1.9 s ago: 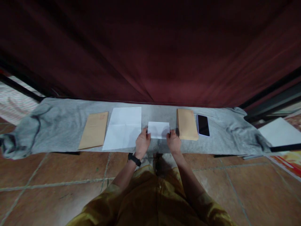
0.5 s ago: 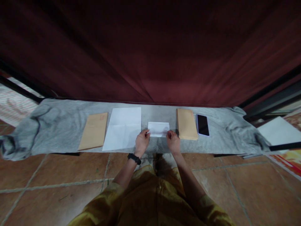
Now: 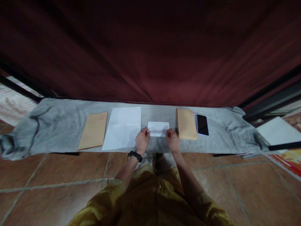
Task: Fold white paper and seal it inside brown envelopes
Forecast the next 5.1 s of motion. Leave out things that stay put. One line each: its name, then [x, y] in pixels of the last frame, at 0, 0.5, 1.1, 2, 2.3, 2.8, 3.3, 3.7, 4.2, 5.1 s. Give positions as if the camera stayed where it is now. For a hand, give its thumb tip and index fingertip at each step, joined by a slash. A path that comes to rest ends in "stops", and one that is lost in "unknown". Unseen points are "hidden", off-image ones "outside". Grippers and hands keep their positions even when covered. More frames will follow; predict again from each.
left hand: [149, 133]/[148, 130] [149, 133]/[148, 130] [149, 133]/[148, 130] [148, 133]/[148, 130] [148, 133]/[148, 130] [149, 132]/[149, 130] [149, 133]/[149, 130] [149, 133]/[149, 130] [149, 133]/[149, 130] [155, 144]/[155, 137]
right hand: [168, 133]/[168, 132] [167, 133]/[167, 131] [167, 133]/[168, 130] [167, 134]/[167, 130] [160, 137]/[159, 132] [157, 142]/[156, 135] stops

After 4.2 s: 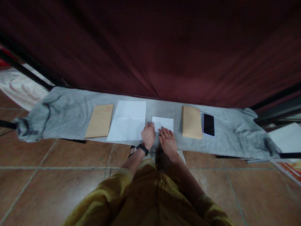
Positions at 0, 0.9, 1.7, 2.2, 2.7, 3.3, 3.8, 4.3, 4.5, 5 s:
left hand: [153, 128]/[153, 125] [158, 139]/[158, 132] [158, 139]/[158, 133] [158, 139]/[158, 133] [165, 130]/[164, 123] [162, 127]/[159, 119] [159, 127]/[156, 119] [156, 127]/[156, 119] [156, 127]/[156, 119] [159, 127]/[156, 119]
right hand: [160, 137]/[159, 130] [161, 137]/[159, 130] [162, 130]/[160, 124] [163, 127]/[164, 121] [165, 128]/[166, 121] [165, 128]/[165, 121] [166, 128]/[168, 121] [158, 126]/[159, 120] [158, 126]/[159, 120] [164, 129]/[167, 122]

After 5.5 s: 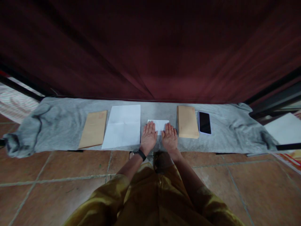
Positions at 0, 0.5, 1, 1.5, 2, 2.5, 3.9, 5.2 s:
left hand: [157, 133]/[155, 125] [159, 147]/[153, 135] [162, 146]/[159, 135] [161, 148]/[154, 135] [160, 150]/[153, 135] [158, 150]/[153, 136] [159, 141]/[155, 133] [155, 137]/[155, 139]

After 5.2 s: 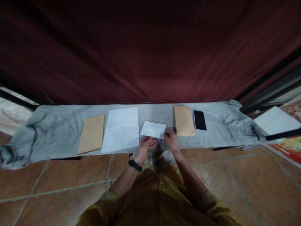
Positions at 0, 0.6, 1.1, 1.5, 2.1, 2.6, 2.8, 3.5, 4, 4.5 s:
left hand: [154, 137]/[153, 139] [157, 145]/[154, 136] [154, 147]/[154, 137] [152, 147]/[151, 136] [154, 144]/[151, 135] [155, 140]/[154, 131] [155, 139]/[151, 130] [155, 135]/[155, 127] [155, 134]/[152, 125] [154, 133]/[149, 125]
right hand: [165, 135]/[164, 130] [166, 134]/[164, 129] [151, 141]/[149, 135] [154, 146]/[154, 137] [163, 146]/[163, 137] [156, 138]/[157, 131] [158, 138]/[160, 131] [157, 135]/[157, 128] [157, 133]/[159, 126] [160, 133]/[161, 126]

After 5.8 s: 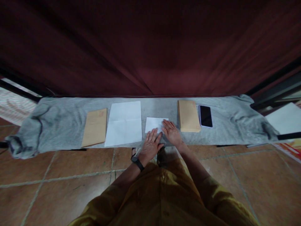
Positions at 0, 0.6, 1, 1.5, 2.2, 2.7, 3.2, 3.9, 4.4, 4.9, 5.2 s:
folded white paper: [157, 126] [157, 126] [158, 126] [160, 123] [160, 123] [160, 123] [160, 123] [159, 122] [160, 120] [158, 126] [160, 126]
left hand: [163, 145]/[161, 133] [168, 144]/[164, 133] [169, 145]/[167, 135] [164, 143]/[162, 134] [162, 134]/[159, 126] [160, 126]/[157, 118] [165, 139]/[163, 129] [164, 133]/[162, 121] [154, 127]/[154, 119] [152, 126]/[151, 121] [152, 126]/[149, 117]
right hand: [163, 129]/[162, 123] [164, 125]/[163, 120] [165, 121]/[163, 118] [170, 123]/[167, 122] [169, 126]/[167, 124] [169, 126]/[167, 124] [169, 126]/[167, 124] [165, 126]/[163, 125] [169, 124]/[167, 121] [170, 129]/[170, 129] [170, 130]/[170, 130]

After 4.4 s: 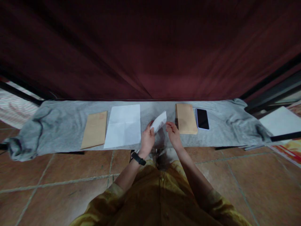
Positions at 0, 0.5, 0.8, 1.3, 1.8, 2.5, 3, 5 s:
folded white paper: [159, 122] [157, 128] stops
brown envelope: [95, 129] [95, 129] [95, 129] [95, 129] [95, 129] [95, 129] [95, 129] [130, 134]
left hand: [152, 129]/[152, 121] [150, 128]/[150, 123] [150, 128]/[148, 120] [162, 144]/[159, 134] [157, 144]/[153, 135] [148, 140]/[147, 132] [100, 134]/[83, 134] unknown
right hand: [168, 126]/[165, 123] [168, 131]/[168, 131] [168, 132]/[169, 132] [168, 132]/[168, 132] [164, 136]/[163, 130] [157, 141]/[154, 134] [157, 141]/[155, 134] [146, 137]/[146, 136]

